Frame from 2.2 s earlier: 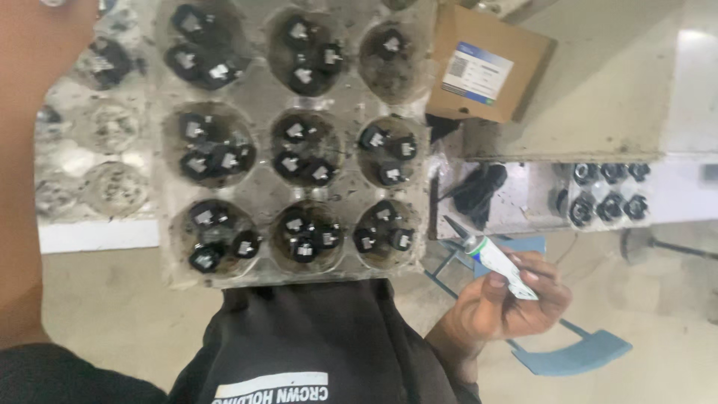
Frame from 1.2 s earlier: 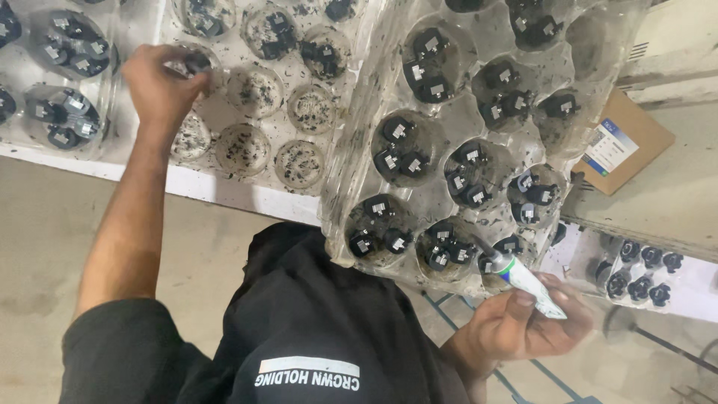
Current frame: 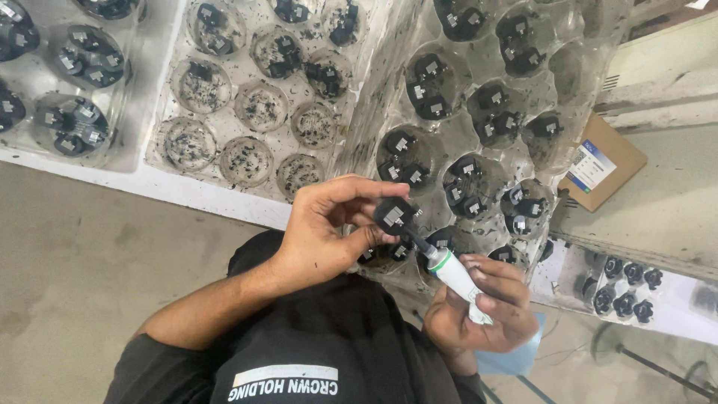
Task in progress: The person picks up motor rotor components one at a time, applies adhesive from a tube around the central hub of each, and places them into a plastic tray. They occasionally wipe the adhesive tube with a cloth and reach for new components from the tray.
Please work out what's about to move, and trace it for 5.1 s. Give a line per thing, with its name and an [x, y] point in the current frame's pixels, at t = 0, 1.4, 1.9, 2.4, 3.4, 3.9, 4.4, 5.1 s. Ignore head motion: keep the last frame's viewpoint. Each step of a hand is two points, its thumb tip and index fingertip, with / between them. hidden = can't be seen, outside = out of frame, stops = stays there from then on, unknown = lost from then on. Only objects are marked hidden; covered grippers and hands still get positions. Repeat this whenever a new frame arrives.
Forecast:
white adhesive tube: [452, 276] [454, 273] [451, 272] [456, 274] [590, 354] [586, 331] [644, 313] [551, 272]
black rotor component: [394, 215] [397, 234] [402, 237] [404, 236] [500, 175] [537, 151] stops
left hand: [373, 227]/[400, 192] [394, 250]/[405, 209] [390, 251]/[407, 221] [392, 243]/[417, 225] [509, 159]/[504, 122] [510, 114]/[480, 89] [219, 42]/[200, 21] [200, 75]/[187, 46]
right hand: [458, 276]/[488, 293] [460, 277]/[489, 298] [452, 272]/[483, 293] [456, 276]/[489, 293] [594, 363]/[616, 378] [593, 339]/[614, 350] [656, 323]/[677, 338] [565, 287]/[606, 296]

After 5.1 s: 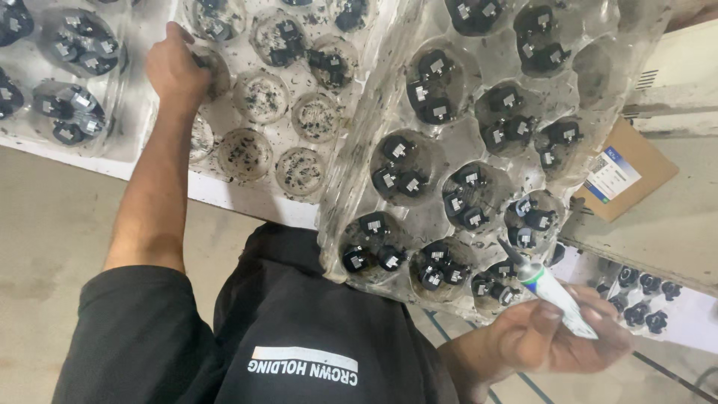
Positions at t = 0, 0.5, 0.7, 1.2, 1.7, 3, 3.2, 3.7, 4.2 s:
white adhesive tube: [551, 292] [508, 289] [477, 296] [440, 300] [437, 302] [447, 295] [448, 294] [448, 295] [585, 367]
black rotor component: [201, 62] [331, 130] [388, 197] [397, 220] [395, 221] [404, 244] [402, 243] [396, 242] [499, 139]
left hand: [201, 59]/[187, 28] [321, 150]/[322, 107] [379, 226]/[390, 176] [372, 245]/[407, 213] [370, 245]/[404, 212] [392, 268]/[413, 230] [387, 262]/[410, 228] [385, 252]/[415, 236] [499, 168]/[518, 127]
right hand: [564, 311]/[609, 324] [514, 301]/[546, 309] [484, 307]/[517, 324] [445, 305]/[474, 329] [429, 322]/[461, 328] [456, 299]/[481, 322] [454, 295]/[479, 317] [451, 301]/[481, 323] [591, 381]/outside

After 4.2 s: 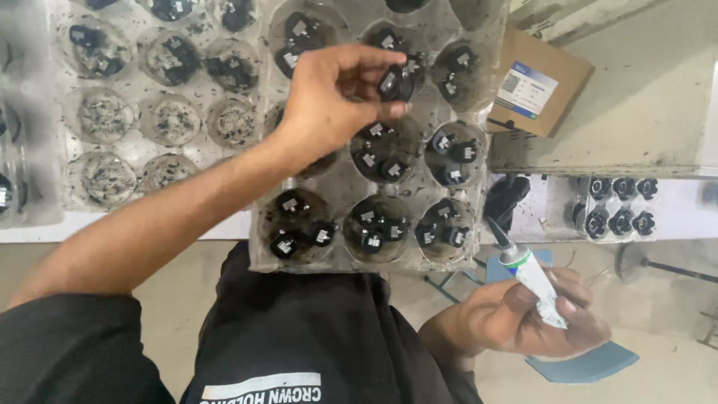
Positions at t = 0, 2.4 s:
white adhesive tube: [530, 276] [453, 232]
black rotor component: [395, 83] [458, 82]
left hand: [395, 109]/[397, 61] [118, 49]/[107, 41]
right hand: [535, 287]/[566, 307] [462, 246]/[498, 225]

